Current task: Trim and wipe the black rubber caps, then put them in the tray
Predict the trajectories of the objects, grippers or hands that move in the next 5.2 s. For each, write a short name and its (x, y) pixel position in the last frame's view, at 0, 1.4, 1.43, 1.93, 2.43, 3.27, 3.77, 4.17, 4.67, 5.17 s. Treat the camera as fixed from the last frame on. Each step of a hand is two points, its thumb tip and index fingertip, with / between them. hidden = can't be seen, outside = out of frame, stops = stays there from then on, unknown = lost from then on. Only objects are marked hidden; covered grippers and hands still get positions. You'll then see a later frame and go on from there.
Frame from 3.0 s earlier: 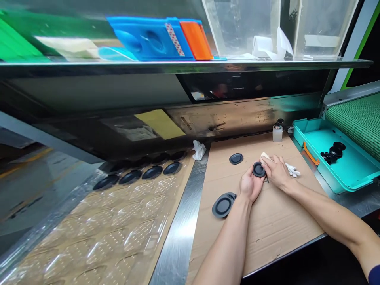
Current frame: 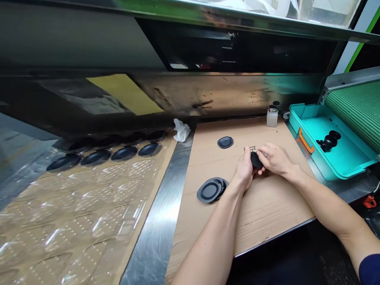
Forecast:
black rubber cap: (256, 160) (258, 163) (258, 162) (246, 157) (254, 152) (210, 191) stops
black rubber cap: hidden hidden hidden hidden hidden outside outside outside (241, 154) (244, 154)
cream half-round sponge: hidden hidden hidden (263, 164) (263, 164) (263, 164) (263, 164) (261, 165) (258, 167) (262, 139)
small white cloth: (264, 155) (266, 156) (266, 156) (275, 147) (276, 147) (276, 149) (279, 151) (281, 153) (285, 155) (285, 155)
left hand: (249, 143)/(262, 157) (254, 149)/(264, 163) (254, 149)/(264, 162) (240, 152)/(254, 150) (268, 156)/(252, 143) (227, 135)/(219, 139) (318, 106)/(308, 106) outside (237, 144)/(243, 144) (230, 147)/(246, 143)
right hand: (258, 153)/(257, 155) (261, 155)/(263, 160) (261, 156)/(263, 161) (271, 145)/(271, 148) (271, 146)/(271, 147) (270, 148)/(270, 151) (262, 152)/(263, 152) unknown

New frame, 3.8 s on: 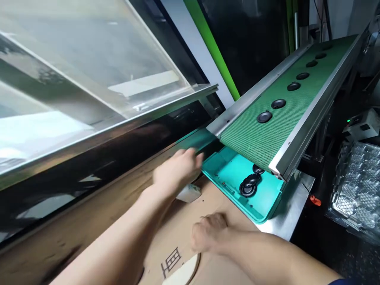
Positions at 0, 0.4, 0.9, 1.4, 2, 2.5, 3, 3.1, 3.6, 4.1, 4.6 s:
black rubber cap: (264, 117) (259, 118) outside (152, 281) (158, 270) (165, 274) (165, 273) (160, 279) (160, 280) (163, 277) (160, 275)
cream half-round sponge: (183, 272) (179, 279) outside (143, 263) (143, 274) (148, 263) (141, 275) outside outside outside outside
left hand: (208, 155)/(199, 161) (270, 119)/(257, 116) outside/(133, 280) outside/(150, 262) (146, 272)/(154, 250) (146, 272)/(158, 246) (150, 269)/(160, 248) (150, 269)/(161, 248) (152, 268)/(168, 245) (152, 270)/(166, 249) (152, 271)/(165, 249)

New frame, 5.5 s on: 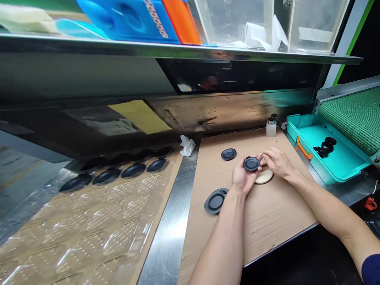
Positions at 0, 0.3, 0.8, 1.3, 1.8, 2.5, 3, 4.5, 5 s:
black rubber cap: (251, 164) (258, 168) (263, 170) (264, 172) (246, 164) (245, 156) (257, 169) hidden hidden
stack of black rubber caps: (217, 201) (217, 201) (217, 201) (217, 201) (217, 201) (217, 201) (217, 201) hidden outside
cream half-round sponge: (264, 177) (264, 177) (264, 177) (264, 177) (264, 177) (264, 164) (268, 165) stops
small white cloth: (261, 155) hidden hidden hidden (276, 155) (292, 162) stops
left hand: (244, 157)/(255, 155) (252, 155)/(260, 165) (259, 157)/(267, 172) (261, 157)/(268, 171) (242, 161)/(253, 155) (249, 154)/(241, 150) (272, 170)/(250, 156) unknown
right hand: (264, 155)/(260, 155) (260, 162)/(257, 162) (265, 164)/(266, 167) (265, 164)/(265, 167) (275, 155)/(274, 155) (260, 167)/(261, 161) (263, 166)/(261, 160) (366, 227)/(368, 218) unknown

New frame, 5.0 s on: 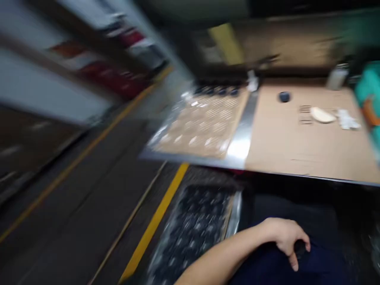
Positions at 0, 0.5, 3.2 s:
stack of black rubber caps: (300, 249) (289, 194) (179, 221)
left hand: (298, 284)/(306, 257) (294, 197)/(293, 191) (190, 219)/(178, 220)

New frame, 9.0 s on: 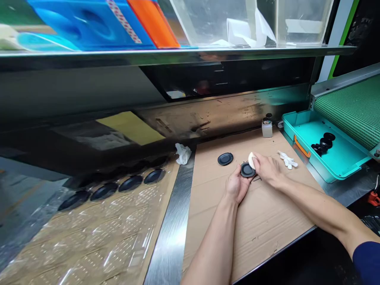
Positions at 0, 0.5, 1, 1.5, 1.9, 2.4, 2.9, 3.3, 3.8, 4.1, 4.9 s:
black rubber cap: (248, 170) (243, 173) (236, 168) (238, 167) (240, 168) (236, 171) (243, 167) (239, 172) (242, 176) (252, 180) (256, 186)
cream half-round sponge: (252, 160) (257, 159) (262, 164) (262, 164) (262, 164) (252, 158) (257, 162) (248, 170) stops
small white cloth: (288, 161) (288, 161) hidden hidden hidden hidden hidden (271, 161) (263, 170) (252, 170) (259, 174)
left hand: (240, 165)/(250, 162) (236, 166)/(245, 160) (229, 163)/(238, 159) (249, 171)/(227, 156) (252, 168)/(231, 155) (227, 165)/(239, 161) (254, 167)/(238, 158) (225, 161)/(244, 161) (229, 165)/(251, 168) (236, 161)/(260, 170) (252, 164)/(260, 181)
right hand: (250, 167)/(249, 160) (257, 160)/(256, 155) (274, 151)/(277, 148) (277, 154)/(278, 155) (270, 156)/(270, 157) (251, 168)/(248, 160) (256, 167)/(255, 158) (269, 163)/(272, 165) (255, 165)/(257, 167) (254, 170)/(255, 175) (260, 176)/(264, 181)

